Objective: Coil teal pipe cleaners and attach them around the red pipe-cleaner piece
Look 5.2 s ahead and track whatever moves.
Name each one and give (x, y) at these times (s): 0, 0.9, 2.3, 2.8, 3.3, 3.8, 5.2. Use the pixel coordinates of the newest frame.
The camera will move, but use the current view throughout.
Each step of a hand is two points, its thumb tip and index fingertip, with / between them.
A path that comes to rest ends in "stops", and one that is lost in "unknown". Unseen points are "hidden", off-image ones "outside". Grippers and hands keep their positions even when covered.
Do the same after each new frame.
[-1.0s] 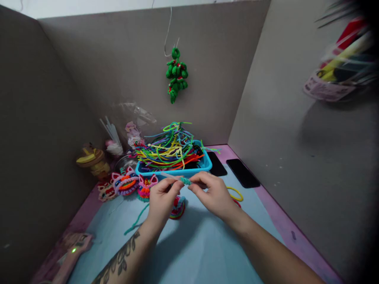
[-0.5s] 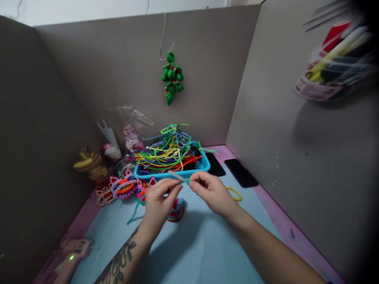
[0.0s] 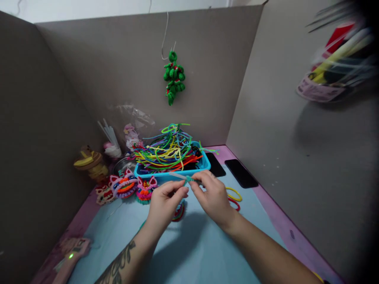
teal pipe cleaner: (189, 180) (189, 186) (187, 184) (188, 182) (185, 185) (186, 187) (188, 185)
left hand: (187, 189)/(188, 186) (186, 184)/(186, 193) (177, 190)/(182, 187) (185, 189)/(186, 186) (179, 182)/(179, 187) (179, 186)/(183, 188) (184, 190)/(185, 190)
right hand: (193, 182)/(192, 182) (193, 185)/(191, 193) (187, 188)/(191, 186) (193, 182)/(193, 184) (189, 186)/(189, 187) (188, 188)/(191, 195) (188, 185)/(194, 186)

